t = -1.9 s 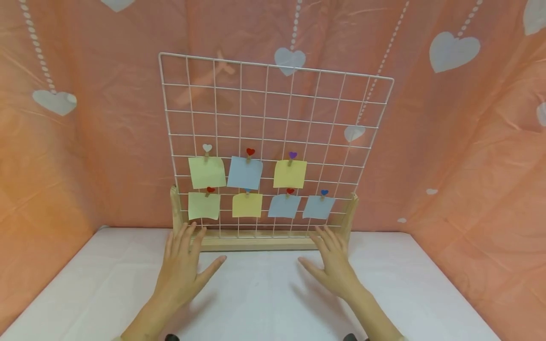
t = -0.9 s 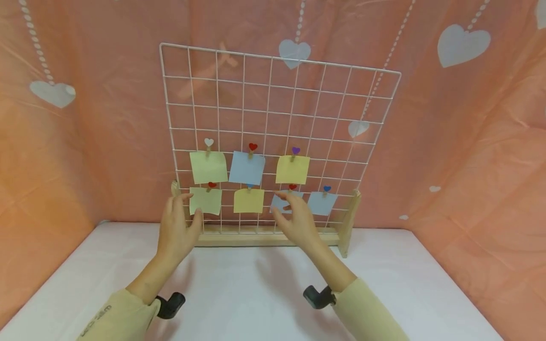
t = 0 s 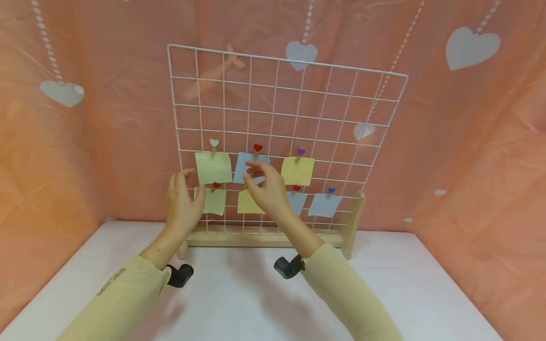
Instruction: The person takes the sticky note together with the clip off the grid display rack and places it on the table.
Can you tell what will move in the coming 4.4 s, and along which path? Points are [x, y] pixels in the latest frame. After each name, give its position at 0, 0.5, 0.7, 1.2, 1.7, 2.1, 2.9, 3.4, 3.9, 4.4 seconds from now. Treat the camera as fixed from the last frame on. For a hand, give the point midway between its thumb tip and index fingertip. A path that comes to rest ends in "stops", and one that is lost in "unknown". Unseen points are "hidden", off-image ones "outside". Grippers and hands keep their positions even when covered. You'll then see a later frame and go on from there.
light green sticky note: [214, 168] [214, 168] [214, 168] [214, 168] [209, 169] [210, 168] [209, 169] [209, 168] [212, 178] [208, 183]
white heart wooden clip: [214, 147] [214, 147] [214, 147] [214, 147] [213, 144] [213, 145] [215, 149] [224, 149] [233, 158] [241, 167]
left hand: [194, 178] [191, 168] [191, 165] [194, 162] [192, 162] [191, 161] [192, 162] [187, 162] [190, 172] [187, 178]
right hand: [242, 170] [225, 154] [221, 148] [210, 142] [209, 142] [211, 143] [211, 144] [221, 145] [231, 155] [239, 163]

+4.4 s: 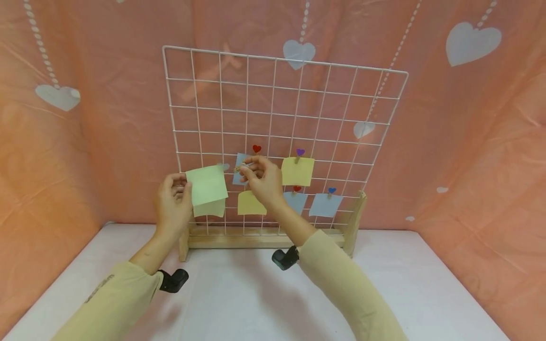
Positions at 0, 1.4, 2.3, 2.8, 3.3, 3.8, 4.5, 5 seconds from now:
light green sticky note: [207, 185] [210, 201] [214, 214] [215, 220] [212, 228] [209, 233] [206, 244] [203, 253]
white heart wooden clip: [240, 169] [258, 193] [275, 209] [283, 215] [293, 222] [307, 228] [323, 243] [328, 253]
left hand: [185, 180] [187, 196] [193, 209] [194, 214] [192, 221] [190, 228] [187, 238] [185, 245]
right hand: [238, 165] [257, 190] [272, 207] [281, 212] [292, 219] [304, 226] [319, 240] [327, 249]

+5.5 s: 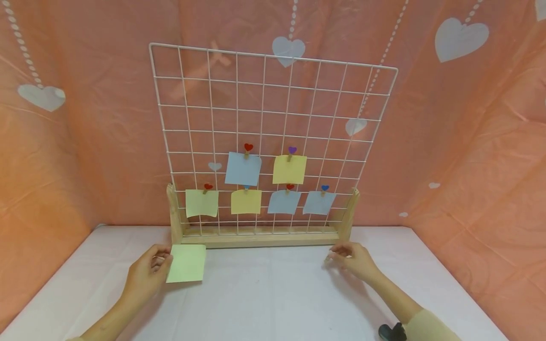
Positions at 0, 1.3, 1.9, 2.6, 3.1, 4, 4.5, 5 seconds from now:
light green sticky note: [187, 263] [161, 277] [157, 281] [154, 286] stops
white heart wooden clip: [329, 258] [335, 267] [335, 268] [335, 271] [335, 271] [335, 271] [335, 271] hidden
left hand: [168, 255] [141, 265] unknown
right hand: [327, 254] [333, 264] [332, 264] [330, 249] [321, 231] [302, 206] [291, 192] [283, 181]

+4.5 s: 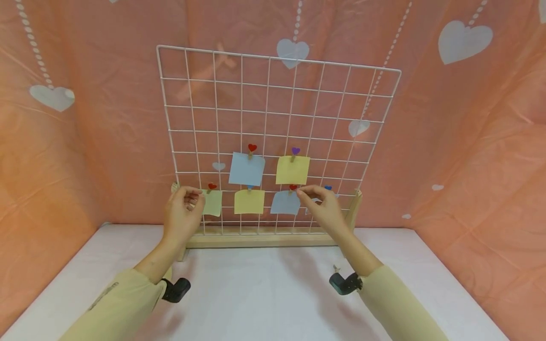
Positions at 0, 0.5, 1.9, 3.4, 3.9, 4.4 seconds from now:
light blue sticky note: [247, 170] [247, 170] [247, 170] [246, 170] [247, 174] [241, 180]
red heart wooden clip: [252, 151] [252, 151] [252, 151] [252, 153] [261, 153] [272, 161]
left hand: [197, 195] [210, 185] [227, 169] [230, 168] [229, 173] [223, 180]
right hand: [294, 192] [286, 181] [257, 154] [248, 148] [256, 147] [266, 156]

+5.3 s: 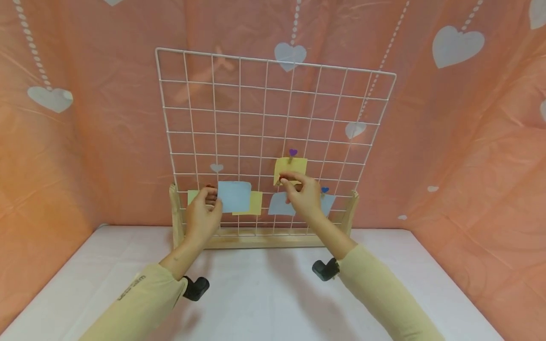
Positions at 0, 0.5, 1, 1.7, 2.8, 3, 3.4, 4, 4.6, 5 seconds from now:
light blue sticky note: [235, 197] [235, 203] [231, 210] [225, 221] [221, 238] [219, 243] [220, 253] [211, 268] [204, 276] [204, 277]
red heart wooden clip: [281, 181] [286, 189] [294, 197] [306, 212] [327, 237] [328, 243] [328, 252] [326, 259] [322, 266] [323, 268]
left hand: [216, 196] [216, 201] [213, 209] [206, 220] [200, 238] [198, 242] [197, 250] [190, 265] [183, 275] [182, 278]
right hand: [277, 176] [283, 184] [291, 194] [304, 211] [322, 234] [325, 239] [324, 249] [322, 257] [318, 263] [320, 264]

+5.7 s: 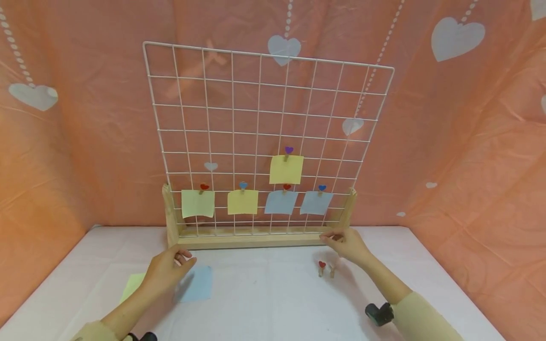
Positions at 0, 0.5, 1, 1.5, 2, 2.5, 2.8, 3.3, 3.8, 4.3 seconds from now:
left hand: [189, 260] [201, 240] [219, 214] [233, 198] [244, 182] [254, 174] [260, 173] [266, 170] [270, 166] [272, 168]
right hand: [319, 238] [324, 221] [326, 201] [324, 184] [316, 168] [308, 159] [302, 156] [293, 152] [286, 149] [284, 147]

